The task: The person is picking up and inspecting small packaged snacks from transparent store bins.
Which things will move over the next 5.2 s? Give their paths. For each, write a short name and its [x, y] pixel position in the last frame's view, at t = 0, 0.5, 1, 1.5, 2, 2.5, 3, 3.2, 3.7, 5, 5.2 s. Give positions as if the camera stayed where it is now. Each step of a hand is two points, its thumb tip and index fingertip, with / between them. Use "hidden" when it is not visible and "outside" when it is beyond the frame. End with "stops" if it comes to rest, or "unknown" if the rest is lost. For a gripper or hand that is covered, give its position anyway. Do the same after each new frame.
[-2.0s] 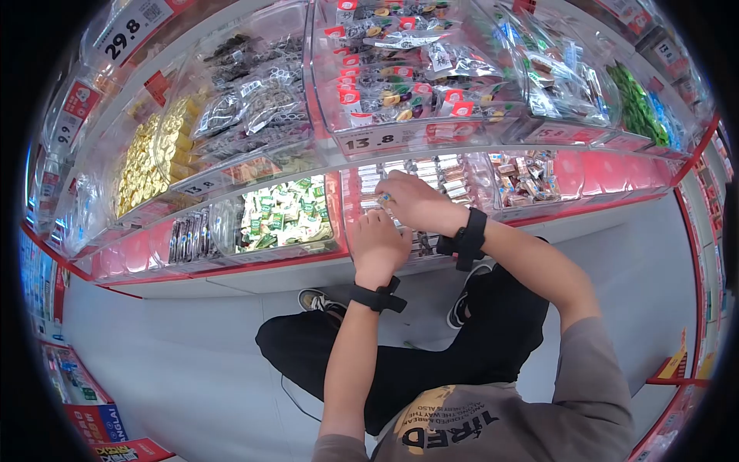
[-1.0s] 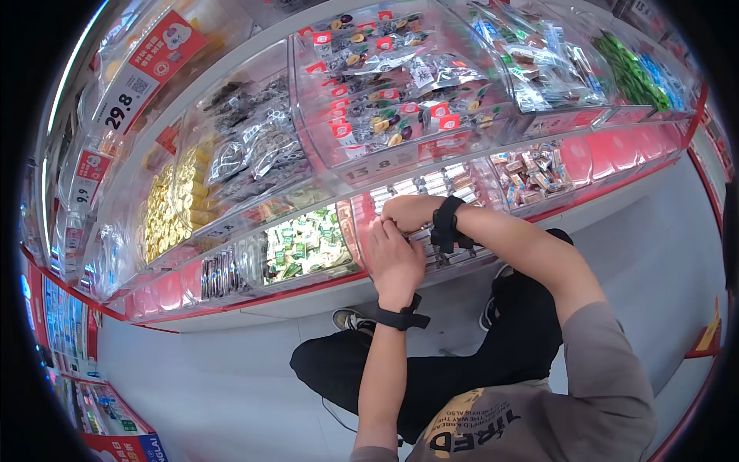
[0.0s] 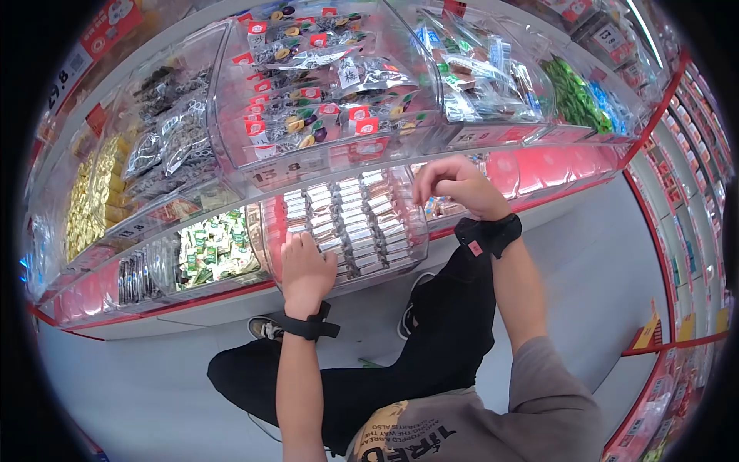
small brown and silver wrapped snack: hidden hidden hidden [436, 189] [349, 216] [340, 227] [334, 229] [324, 237] [301, 223] [296, 229] [292, 227]
left hand: [327, 252]/[310, 242] [323, 251]/[304, 236] [324, 253]/[308, 241] [324, 252]/[308, 239] [326, 251]/[307, 238] [327, 241]/[310, 244] [324, 252]/[312, 244] [323, 253]/[311, 243] [321, 253]/[309, 240] [320, 253]/[309, 246] [321, 250]/[301, 229]
right hand: [433, 195]/[419, 198] [414, 210]/[404, 175] [417, 204]/[417, 194] [435, 179]/[435, 176] [342, 233]/[340, 215] [339, 243]/[328, 216] [347, 231]/[333, 222] [347, 244]/[334, 235] [309, 226]/[303, 216] [306, 236]/[302, 228] [302, 232]/[303, 225]

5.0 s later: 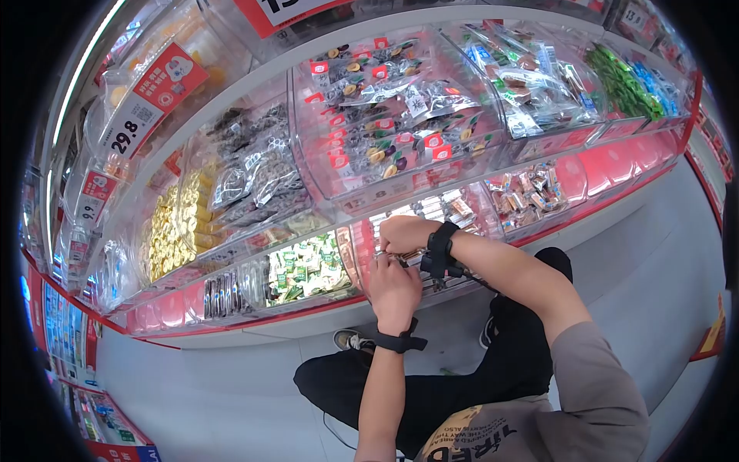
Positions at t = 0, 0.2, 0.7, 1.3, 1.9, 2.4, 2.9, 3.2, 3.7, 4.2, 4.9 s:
small brown and silver wrapped snack: hidden hidden hidden hidden [402, 238] [396, 237] [378, 232] [376, 240] [381, 240] hidden hidden
left hand: [407, 269]/[397, 263] [408, 266]/[388, 248] [412, 270]/[392, 252] [413, 270]/[392, 250] [412, 270]/[393, 252] [412, 269]/[390, 250] [414, 270]/[390, 249] [411, 268]/[388, 248] [412, 269]/[383, 244] stops
right hand: [393, 253]/[389, 246] [388, 250]/[389, 243] [448, 262]/[425, 259] [444, 218]/[445, 216] [404, 231]/[391, 235] [394, 233]/[391, 229] [382, 241]/[381, 234] [382, 237]/[378, 232] [387, 243]/[383, 243] [409, 258]/[396, 248] [496, 222]/[487, 198]

